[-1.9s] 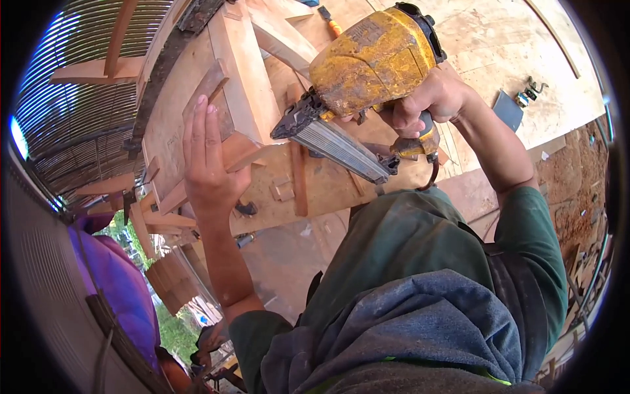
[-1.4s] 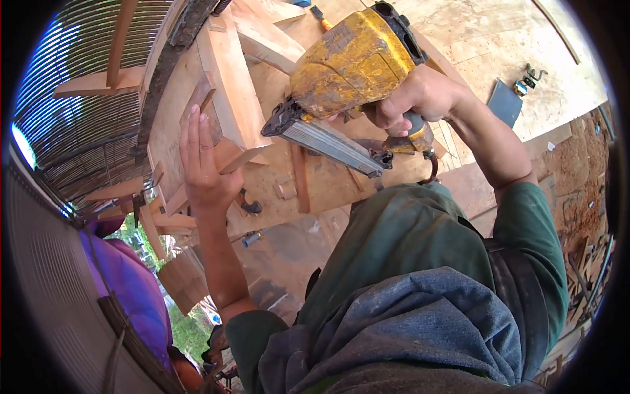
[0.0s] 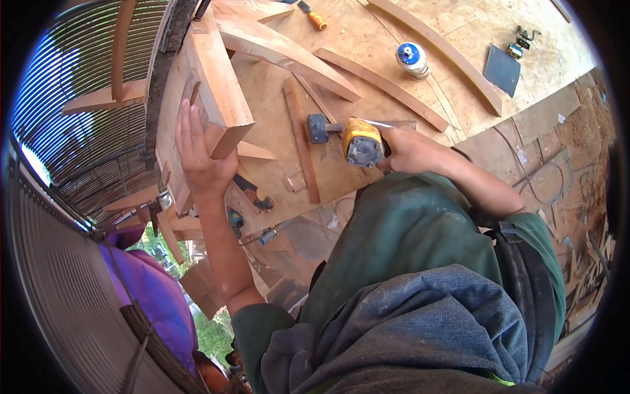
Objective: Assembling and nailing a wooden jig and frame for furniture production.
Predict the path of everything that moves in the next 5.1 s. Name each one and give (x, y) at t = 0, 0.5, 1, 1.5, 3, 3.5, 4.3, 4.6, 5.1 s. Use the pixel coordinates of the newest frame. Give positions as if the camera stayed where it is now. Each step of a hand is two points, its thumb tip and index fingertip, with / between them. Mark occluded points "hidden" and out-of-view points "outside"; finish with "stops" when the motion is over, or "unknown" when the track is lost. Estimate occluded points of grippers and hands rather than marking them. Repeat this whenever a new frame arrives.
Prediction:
yellow pneumatic nail gun: (366, 140) (393, 111) (378, 137) stops
wooden chair frame with plywood jig: (197, 98) (208, 107) (201, 99) (208, 104) stops
long dark metal bar clamp: (160, 69) (160, 69) (160, 69) (160, 69) (191, 53) (193, 62) (198, 72) (201, 64) (208, 56)
left hand: (227, 133)/(194, 104) (248, 186)/(214, 182) (224, 199)/(223, 199) (236, 198)/(230, 195) (218, 32)/(214, 16) (210, 41)/(204, 49) (226, 36)/(212, 46) (229, 28)/(216, 37) (237, 11)/(227, 16)
right hand: (383, 161)/(374, 138) (390, 125)/(392, 101) (296, 31)/(293, 12) (388, 36)/(391, 28) outside outside outside outside outside

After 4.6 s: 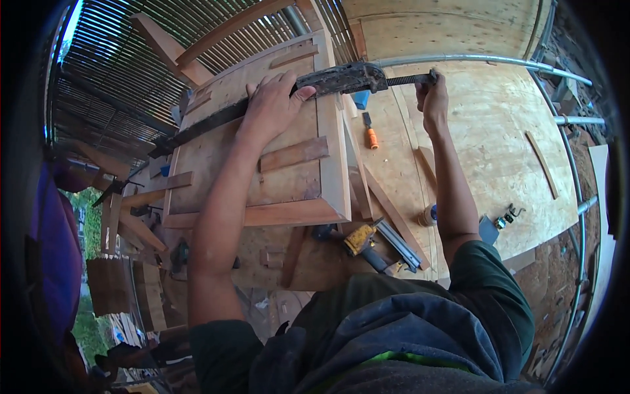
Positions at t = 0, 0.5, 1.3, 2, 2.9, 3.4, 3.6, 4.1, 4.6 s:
long dark metal bar clamp: (266, 98) (262, 100) (269, 91) (257, 107) (271, 94) (190, 117) (129, 249) (245, 240) (228, 233)
left hand: (313, 89)/(291, 85) (329, 81)/(311, 75) (350, 77)/(329, 66) (356, 76)/(333, 61) (242, 116)/(227, 91) (169, 131)/(159, 121) (151, 209)/(141, 203) (228, 235)/(227, 228) (177, 225)/(192, 207)
right hand: (438, 70)/(423, 88) (449, 71)/(436, 77) (445, 97)/(446, 98) (508, 100)/(486, 115) (424, 67)/(426, 48) (431, 52)/(454, 21) (455, 286)/(482, 242) (307, 261)/(324, 260) (294, 232)/(306, 228)

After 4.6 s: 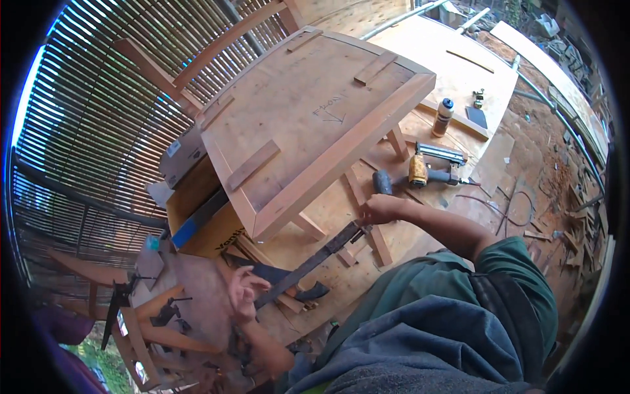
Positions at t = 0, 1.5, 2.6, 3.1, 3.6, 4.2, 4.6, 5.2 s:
wooden chair frame with plywood jig: (300, 108) (300, 108) (311, 138) (301, 150) (338, 55) outside outside outside
long dark metal bar clamp: (310, 264) (388, 172) stops
left hand: (249, 293)/(249, 267) (357, 241)/(336, 240) (304, 238)/(285, 240) (277, 209)/(258, 209) (249, 57)/(223, 56) outside outside outside
right hand: (362, 227)/(368, 219) (462, 81)/(455, 78) outside unknown

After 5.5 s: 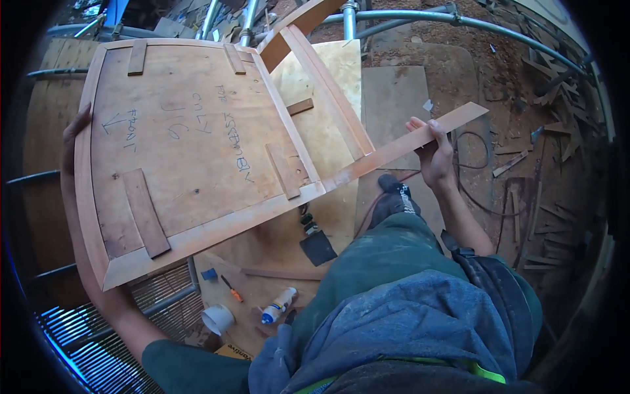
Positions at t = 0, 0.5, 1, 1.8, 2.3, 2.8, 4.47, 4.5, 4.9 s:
wooden chair frame with plywood jig: (192, 143) (238, 129) (283, 159) (302, 91) (236, 214) (243, 219) (229, 245) stops
small metallic tool with black end: (306, 219) (306, 219) (306, 219) (281, 235) (279, 247) stops
left hand: (105, 88)/(127, 85) (153, 74)/(170, 80) unknown
right hand: (440, 129)/(427, 126) (433, 135)/(422, 138) (445, 125)/(429, 127) (455, 149)/(458, 137) (371, 242)/(383, 231) (368, 246)/(381, 236) (374, 230)/(386, 231) (373, 233)/(385, 235) (359, 298)/(356, 292)

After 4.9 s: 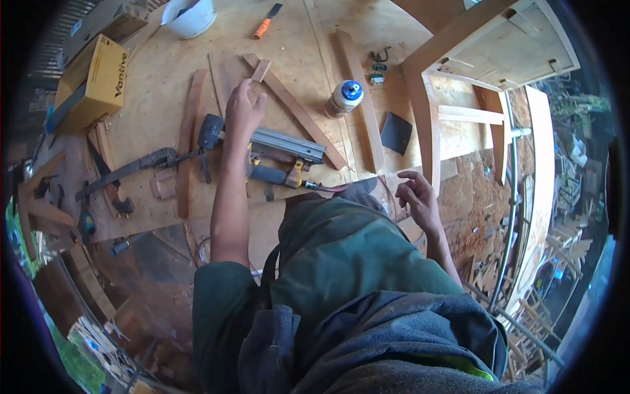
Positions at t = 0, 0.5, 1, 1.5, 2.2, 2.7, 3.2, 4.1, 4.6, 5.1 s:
left hand: (262, 95)/(247, 80) (252, 70)/(236, 52) (200, 139)/(176, 131) (265, 214)/(240, 212) (189, 172)/(180, 164) (188, 138)/(187, 125) (159, 141)/(154, 128) (188, 170)/(186, 164) (168, 90)/(159, 76) (397, 136)/(388, 117)
right hand: (402, 184)/(399, 177) (413, 175)/(416, 165) (509, 10)/(517, 2) (531, 22)/(544, 20) (487, 147)/(498, 136) (357, 151)/(368, 137) (355, 137)/(358, 123) (371, 152)/(375, 144) (380, 131)/(385, 121) (457, 109)/(459, 102)

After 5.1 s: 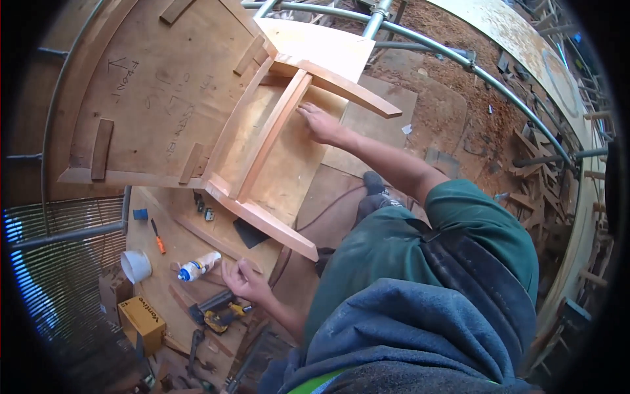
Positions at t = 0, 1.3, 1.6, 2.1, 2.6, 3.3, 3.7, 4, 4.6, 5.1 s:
thin wooden slat: hidden (349, 137) (341, 194) (278, 208) (271, 205) (251, 248) (279, 214) (276, 208) (274, 204) (273, 201)
left hand: (237, 270)/(221, 268) (278, 238)/(260, 231) (324, 219)/(299, 198) (320, 238)/(328, 234) (307, 227)/(297, 234) (264, 264)/(259, 260) (296, 231)/(311, 228) (287, 217)/(303, 216) (290, 205)/(276, 214) (291, 204)/(276, 212)
right hand: (302, 131)/(297, 120) (365, 153)/(364, 134) (388, 153)/(370, 144) (252, 177)/(254, 176) (242, 182)/(247, 182) (304, 204)/(291, 209) (260, 190)/(263, 189) (242, 183)/(253, 181) (241, 179)/(251, 177) (241, 176)/(244, 177)

